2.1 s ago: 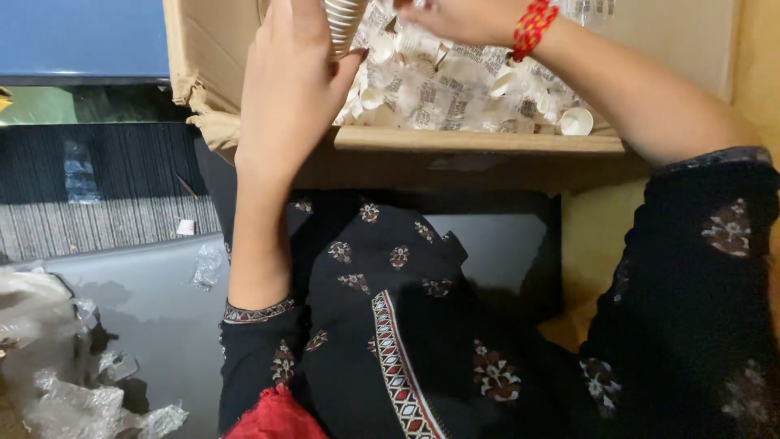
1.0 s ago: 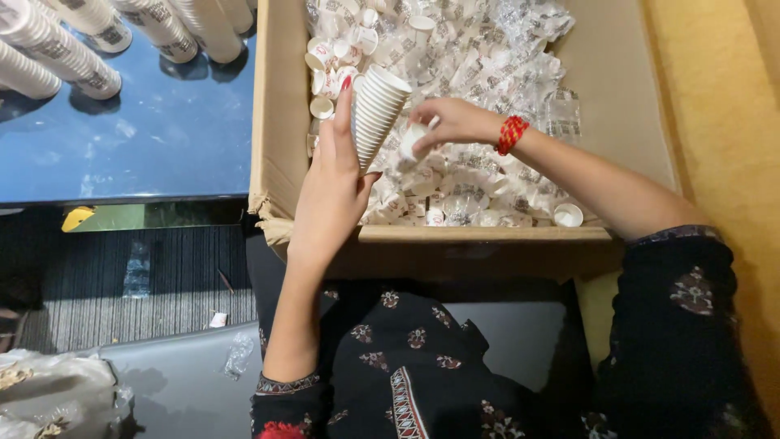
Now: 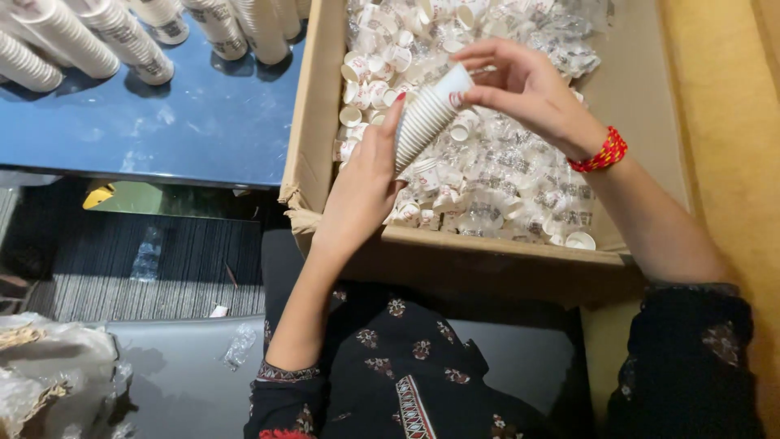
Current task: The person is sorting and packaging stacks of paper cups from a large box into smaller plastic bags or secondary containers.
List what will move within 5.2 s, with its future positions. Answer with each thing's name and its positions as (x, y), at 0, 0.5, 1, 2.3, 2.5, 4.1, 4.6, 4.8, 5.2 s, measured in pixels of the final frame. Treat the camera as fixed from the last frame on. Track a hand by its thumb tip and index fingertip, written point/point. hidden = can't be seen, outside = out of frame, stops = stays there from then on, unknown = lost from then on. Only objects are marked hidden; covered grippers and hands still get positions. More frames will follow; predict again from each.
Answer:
tall stack of white paper cups: (416, 128) (342, 129) (250, 149) (216, 118) stops
left hand: (391, 180)/(397, 99) (300, 142)/(254, 123) (171, 148)/(207, 129) (412, 184)/(406, 161) (412, 190)/(411, 146) unknown
right hand: (470, 94)/(454, 59) (422, 123)/(404, 97) (344, 195)/(330, 118) (430, 175)/(419, 169) (432, 170)/(422, 166) (439, 169)/(432, 127) (448, 150)/(450, 111) unknown

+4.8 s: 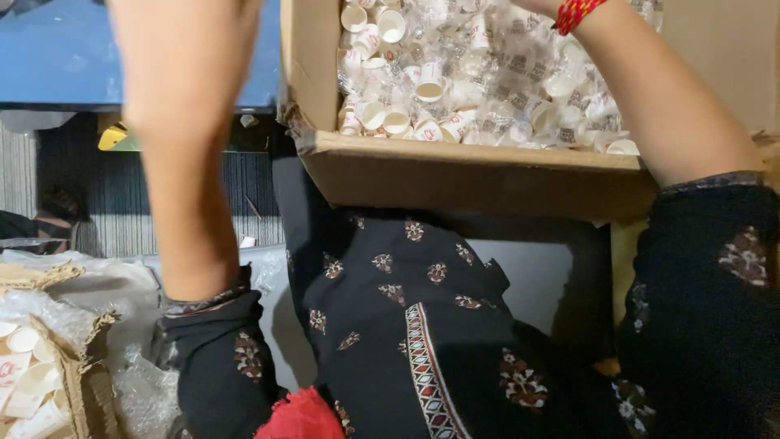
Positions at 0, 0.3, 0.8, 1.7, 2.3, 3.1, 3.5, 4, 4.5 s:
clear printed plastic bag: hidden hidden outside (160, 106) (182, 234) (267, 143) (129, 149) outside outside
left hand: (244, 5)/outside (416, 102)/(414, 6) (413, 87)/(410, 18) (155, 89)/(87, 47) (60, 224)/(121, 145) (149, 166)/(169, 124) (155, 132)/(135, 103) outside (126, 16)/outside

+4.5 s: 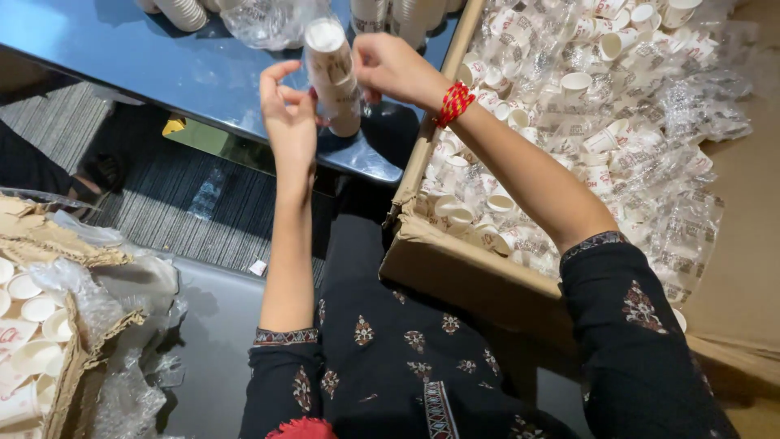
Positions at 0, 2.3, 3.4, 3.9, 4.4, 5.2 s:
tall stack of white paper cups: (334, 76) (673, 207) (605, 138) (620, 148) (613, 143) (638, 126)
clear printed plastic bag: (333, 67) (704, 213) (620, 147) (630, 156) (622, 154) (647, 129)
left hand: (310, 90)/(297, 63) (616, 95)/(624, 86) (617, 111)/(624, 81) (635, 157)/(641, 103) (618, 132)/(619, 86) (597, 94)/(601, 100)
right hand: (355, 66)/(359, 70) (697, 129)/(638, 123) unknown

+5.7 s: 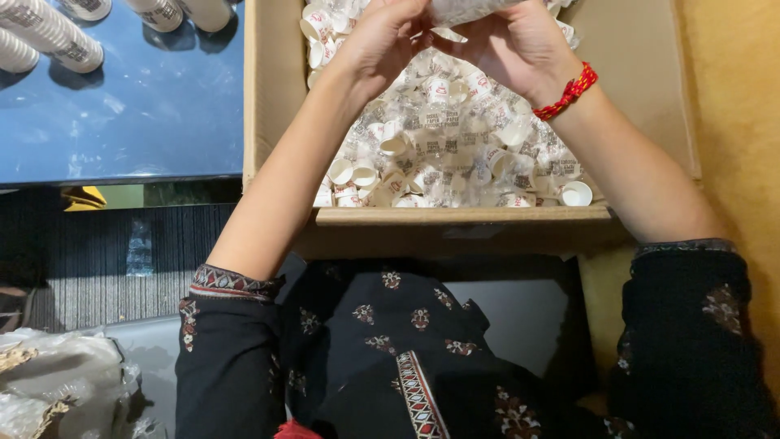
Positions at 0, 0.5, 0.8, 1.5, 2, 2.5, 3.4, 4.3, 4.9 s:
tall stack of white paper cups: (467, 10) outside (307, 8) (135, 39) (82, 38) stops
clear printed plastic bag: (467, 11) outside (307, 8) (135, 39) (82, 38) stops
left hand: (430, 2)/(427, 5) outside unknown
right hand: outside outside outside (407, 94)/(400, 60) (613, 341)/(614, 337) outside (316, 66)/(310, 47) (380, 187)/(369, 181) (400, 180)/(402, 172)

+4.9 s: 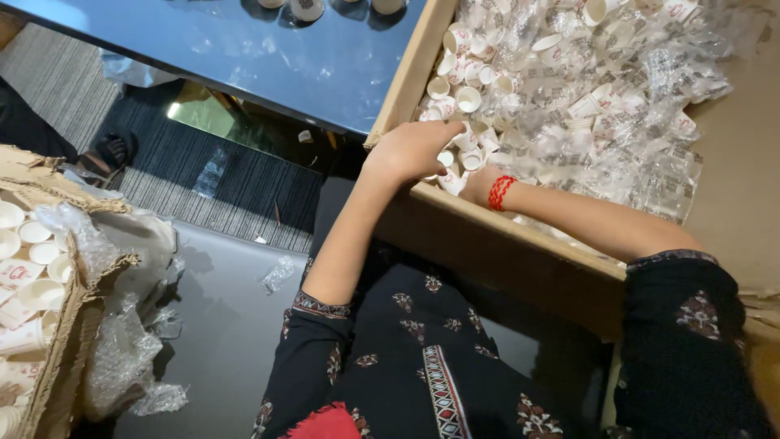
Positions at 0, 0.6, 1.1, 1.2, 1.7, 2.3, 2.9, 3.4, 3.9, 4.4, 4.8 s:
left hand: (441, 170)/(456, 129) (440, 171)/(468, 129) (447, 173)/(470, 129) (448, 171)/(473, 127) (451, 167)/(475, 122) (453, 168)/(479, 122) (452, 169)/(475, 125) (456, 167)/(478, 123) (462, 164)/(479, 119) (459, 166)/(474, 120) (458, 166)/(474, 123)
right hand: (469, 202)/(472, 196) (510, 179)/(495, 156) (537, 150)/(516, 138) (571, 133)/(550, 119) (542, 170)/(546, 145) (550, 153)/(545, 148) (531, 149)/(502, 135) (564, 142)/(566, 136) (539, 186)/(553, 164) (511, 183)/(533, 165) (481, 182)/(474, 155)

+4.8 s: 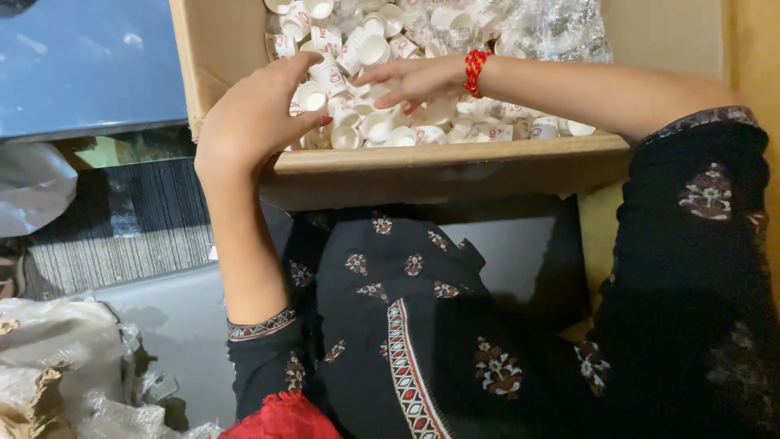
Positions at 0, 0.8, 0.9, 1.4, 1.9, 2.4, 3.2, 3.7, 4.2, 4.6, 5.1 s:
short stack of white paper cups: hidden hidden hidden hidden hidden (317, 58) (350, 70) (346, 99) (331, 83) (325, 93) (325, 91)
few nested white paper cups: hidden hidden hidden hidden hidden hidden hidden hidden hidden (348, 43) (334, 83)
left hand: (325, 118)/(315, 57) (333, 111)/(325, 49) (332, 110)/(324, 50) (331, 116)/(320, 54) (325, 127)/(313, 71) (328, 137)/(307, 122) (331, 134)/(314, 97) (329, 136)/(315, 91) (358, 137)/(318, 37) (355, 115)/(305, 19) (353, 118)/(317, 46)
right hand: (378, 112)/(363, 83) (456, 46)/(466, 44) (453, 51)/(463, 39) (455, 69)/(457, 26) (392, 53)/(398, 57) (318, 54)/(317, 50) (352, 101)/(351, 88) (366, 122)/(350, 101) (362, 104)/(348, 95) (369, 54)/(344, 18) outside

